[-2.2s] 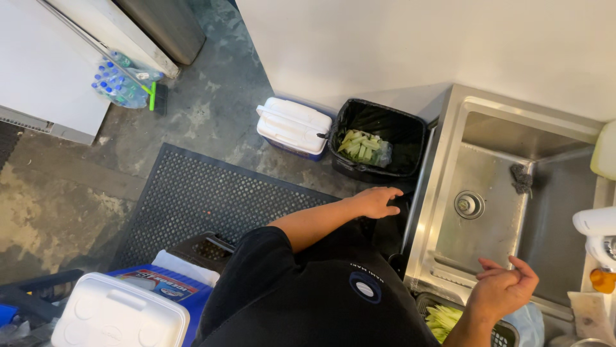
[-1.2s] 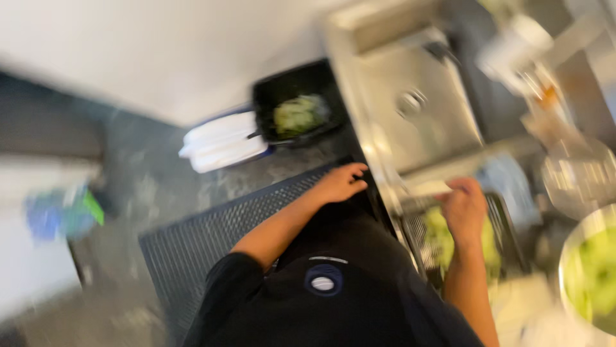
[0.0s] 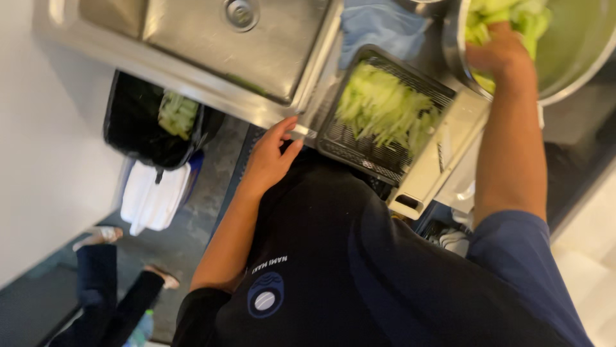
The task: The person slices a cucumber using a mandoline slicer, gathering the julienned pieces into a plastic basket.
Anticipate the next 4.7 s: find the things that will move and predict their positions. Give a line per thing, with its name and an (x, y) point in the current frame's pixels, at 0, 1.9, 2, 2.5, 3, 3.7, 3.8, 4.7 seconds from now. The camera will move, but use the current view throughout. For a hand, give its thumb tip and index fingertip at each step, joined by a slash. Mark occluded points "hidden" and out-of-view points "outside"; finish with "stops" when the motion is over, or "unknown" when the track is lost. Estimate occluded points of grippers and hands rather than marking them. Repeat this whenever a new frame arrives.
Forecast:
peeled cucumber piece: hidden (448, 111) (443, 120) (386, 231) (375, 237) (377, 233) (376, 231) (422, 192)
pile of julienned cucumber: (387, 108) (387, 108) (387, 108) (329, 169) (318, 176) (300, 174) (295, 158) (389, 117)
left hand: (299, 143)/(293, 117) (325, 95)/(332, 58) (321, 104)/(328, 71) (340, 141)/(357, 130) (312, 147)/(336, 134) (312, 148)/(316, 142) (308, 139)/(311, 139) (362, 98)/(374, 88)
right hand: (466, 47)/(495, 27) (443, 101)/(465, 107) (434, 118)/(454, 120) (396, 229)/(394, 223) (384, 236)/(382, 228) (385, 232)/(382, 223) (384, 229)/(381, 221) (441, 192)/(438, 180)

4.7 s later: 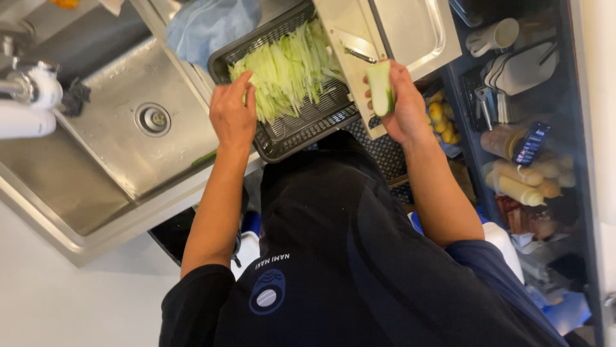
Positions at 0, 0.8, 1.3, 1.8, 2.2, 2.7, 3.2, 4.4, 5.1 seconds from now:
peeled cucumber piece: (380, 88) (383, 14) (412, 138) (413, 135) (419, 146) (418, 154) (416, 157) (359, 45) (385, 85)
pile of julienned cucumber: (287, 71) (276, 75) (282, 106) (278, 120) (305, 126) (284, 98) (277, 99) (286, 108) (286, 108)
left hand: (253, 87)/(249, 71) (255, 92)/(249, 72) (343, 101)/(352, 85) (315, 118)/(333, 104) (313, 106)/(329, 99) (328, 125)/(347, 107) (334, 110)/(329, 74) (254, 143)/(250, 121) (252, 142)/(252, 124)
right hand: (393, 69)/(382, 61) (386, 10)/outside (423, 130)/(422, 120) (426, 122)/(421, 112) (434, 135)/(428, 124) (436, 144)/(428, 132) (434, 146)/(427, 134) (347, 43)/(365, 25) (376, 88)/(391, 71)

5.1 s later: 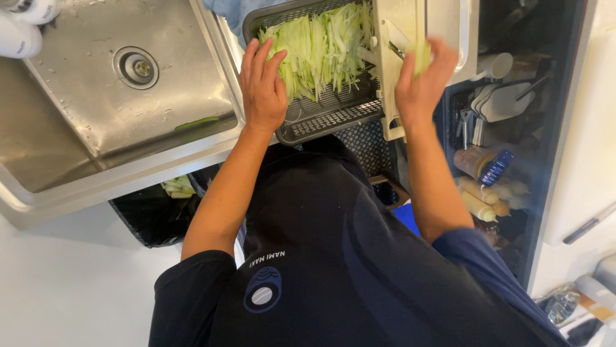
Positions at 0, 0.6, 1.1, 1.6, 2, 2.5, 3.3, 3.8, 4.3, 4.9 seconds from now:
peeled cucumber piece: (421, 56) (407, 30) (398, 27) (401, 45) (434, 66) (413, 11) (410, 94) (422, 60) (426, 11) (413, 84)
left hand: (274, 76)/(283, 53) (271, 77)/(281, 55) (275, 73)/(284, 53) (387, 86)/(387, 55) (307, 56)/(304, 45) (272, 59)/(277, 32) (269, 61)/(278, 42) (268, 58)/(278, 41) stops
right hand: (410, 57)/(431, 43) (450, 10)/outside (388, 32)/(417, 5) (396, 43)/(410, 15) (430, 62)/(452, 40) (402, 2)/outside (407, 87)/(420, 77) (415, 61)/(426, 52) outside (410, 79)/(422, 72)

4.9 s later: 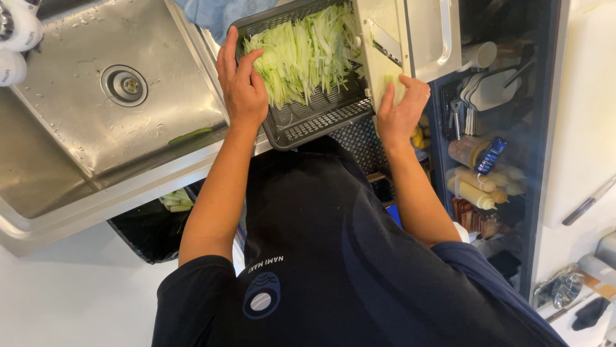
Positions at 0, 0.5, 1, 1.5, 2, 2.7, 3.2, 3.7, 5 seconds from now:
peeled cucumber piece: (394, 90) (407, 54) (403, 11) (411, 74) (401, 14) (408, 72) (397, 79) (395, 0) hidden
pile of julienned cucumber: (302, 55) (302, 55) (302, 55) (302, 55) (302, 55) (302, 55) (302, 55) (302, 55) (234, 67)
left hand: (251, 71)/(260, 55) (252, 70)/(263, 55) (251, 72)/(261, 55) (256, 70)/(268, 53) (258, 71)/(269, 56) (258, 69)/(270, 54) (257, 70)/(269, 56) (258, 70)/(263, 54) (233, 69)/(244, 57)
right hand: (391, 85)/(402, 78) (402, 52)/(412, 46) outside (407, 72)/(419, 63) outside (423, 61)/(421, 43) (391, 72)/(401, 68) outside (311, 121)/(317, 104)

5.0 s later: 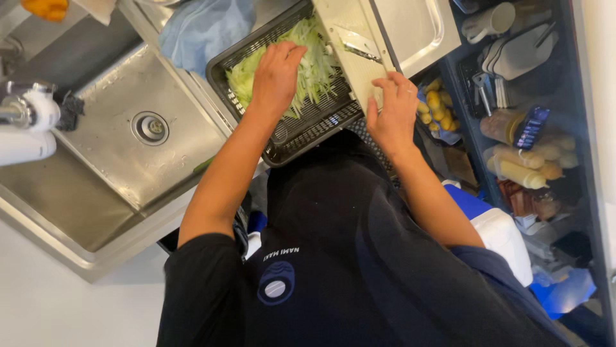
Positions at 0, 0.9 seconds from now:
pile of julienned cucumber: (289, 69) (281, 95)
left hand: (293, 67)/(302, 53) (332, 79)/(327, 55)

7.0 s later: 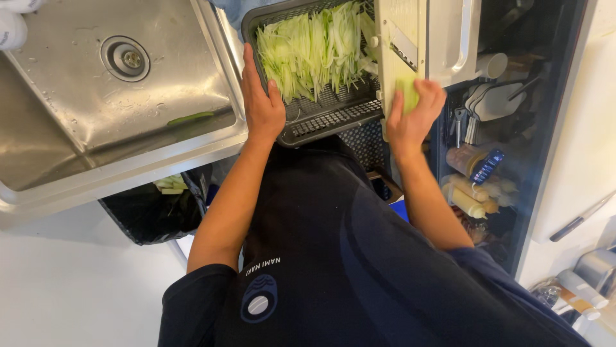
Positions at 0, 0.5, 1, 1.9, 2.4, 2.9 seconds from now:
peeled cucumber piece: (407, 94) (422, 53) (416, 10) (438, 135) (420, 136) (424, 111)
pile of julienned cucumber: (311, 51) (311, 51) (311, 51) (328, 114) (313, 130) (314, 68)
left hand: (271, 80)/(247, 45) (272, 81)/(248, 44) (270, 84)/(250, 51) (355, 95)/(359, 67) (345, 118)/(351, 93) (369, 88)/(369, 59)
right hand: (402, 85)/(420, 75) (410, 52)/(429, 41) (412, 6)/outside (437, 133)/(444, 124) (420, 134)/(424, 124) (435, 100)/(430, 88)

